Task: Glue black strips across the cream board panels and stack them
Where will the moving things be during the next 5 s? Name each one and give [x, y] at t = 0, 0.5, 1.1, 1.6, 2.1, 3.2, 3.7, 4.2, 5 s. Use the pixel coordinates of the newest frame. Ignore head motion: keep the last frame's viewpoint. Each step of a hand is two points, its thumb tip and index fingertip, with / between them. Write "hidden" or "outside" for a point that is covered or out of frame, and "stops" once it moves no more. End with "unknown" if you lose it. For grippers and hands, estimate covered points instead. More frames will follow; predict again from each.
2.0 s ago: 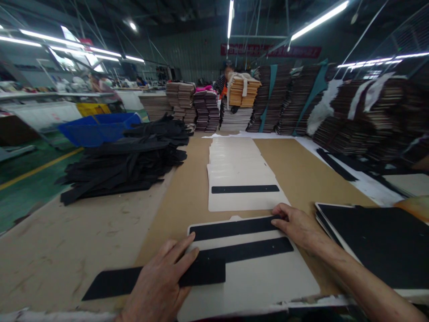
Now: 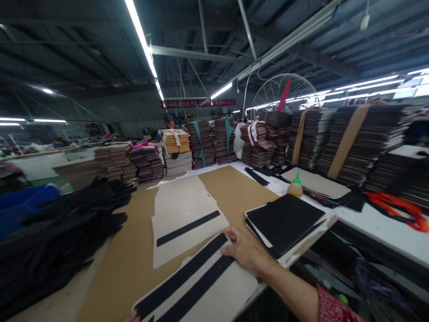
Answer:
cream board panel with black strips: [198, 286] [291, 225] [269, 234] stops
cream board panel with black back: [189, 231] [189, 231] [189, 231] [193, 261] [192, 314] stops
black strip: [184, 274] [277, 210] [272, 215] stops
black strip: hidden hidden hidden hidden hidden [228, 313] [186, 276] [179, 287] [178, 286]
right hand: [224, 249]/[223, 234] [300, 200]/[292, 193] [241, 212]/[237, 207] [228, 265]/[227, 253] outside [220, 233]/[221, 237] [151, 288]/[155, 286] [149, 306]/[146, 303] [144, 308]/[141, 311]

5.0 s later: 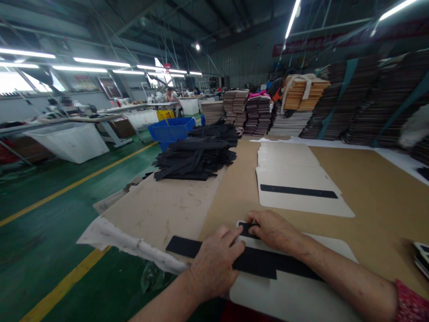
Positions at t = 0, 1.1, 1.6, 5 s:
cream board panel with black back: [294, 279] [294, 279] [294, 279] outside
black strip: [223, 256] [210, 248] [213, 248] hidden
left hand: [236, 268]/[244, 248] [225, 256]/[243, 242] [231, 255]/[247, 233] unknown
right hand: [252, 231]/[249, 230] [337, 239]/[340, 240] [342, 254]/[313, 236] unknown

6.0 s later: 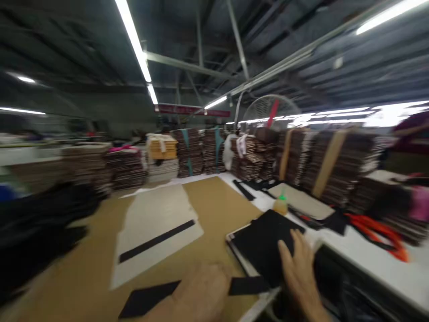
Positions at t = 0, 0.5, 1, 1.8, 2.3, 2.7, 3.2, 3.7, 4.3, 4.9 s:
cream board panel with black strips: [158, 243] [154, 248] [142, 292] outside stops
black strip: hidden outside outside hidden outside [182, 294] [123, 305] [117, 313] [116, 313] [124, 303]
right hand: [279, 244]/[286, 235] [187, 239]/[190, 233] [188, 292]/[196, 269] outside outside [152, 259]/[165, 264] outside outside outside [148, 288]/[143, 285]

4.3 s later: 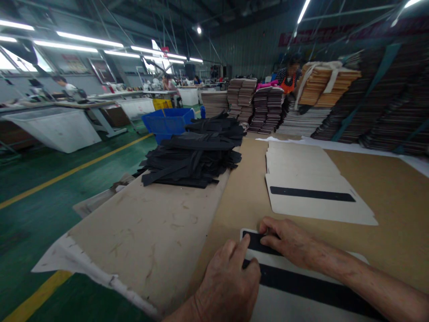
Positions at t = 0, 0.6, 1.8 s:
black strip: [295, 250] [304, 250] [297, 247]
left hand: [253, 276]/[254, 265] [250, 268]/[255, 256] [254, 265]/[256, 254]
right hand: [264, 240]/[265, 240] [337, 261]/[321, 248] [353, 252]/[358, 254]

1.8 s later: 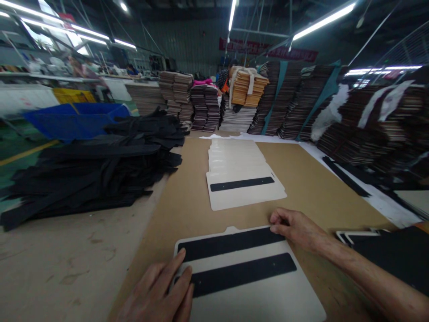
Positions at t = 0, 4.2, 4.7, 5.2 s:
bunch of black strips: [345, 176] hidden [339, 209] hidden

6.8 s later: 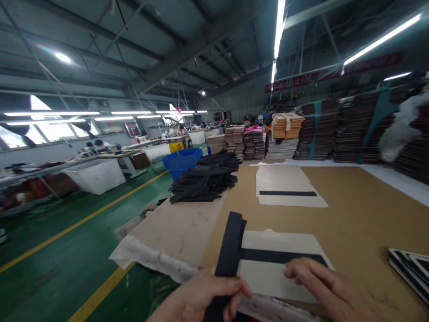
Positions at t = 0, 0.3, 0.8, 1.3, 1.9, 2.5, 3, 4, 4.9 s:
bunch of black strips: [227, 267] [242, 273] [246, 280] [243, 272] [240, 266] [240, 265] [241, 267] [231, 264] [228, 265]
black strip: hidden hidden [267, 255] [367, 257] [280, 232] [268, 238] stops
left hand: [243, 280]/[249, 297] [257, 312]/outside outside unknown
right hand: [287, 261]/[281, 273] [253, 255]/[240, 258] [274, 234]/[266, 238] [318, 203]/[329, 220] [253, 224]/[259, 230] [246, 232]/[248, 234] [246, 234]/[249, 236] [305, 240]/[313, 243] [311, 238]/[310, 232]

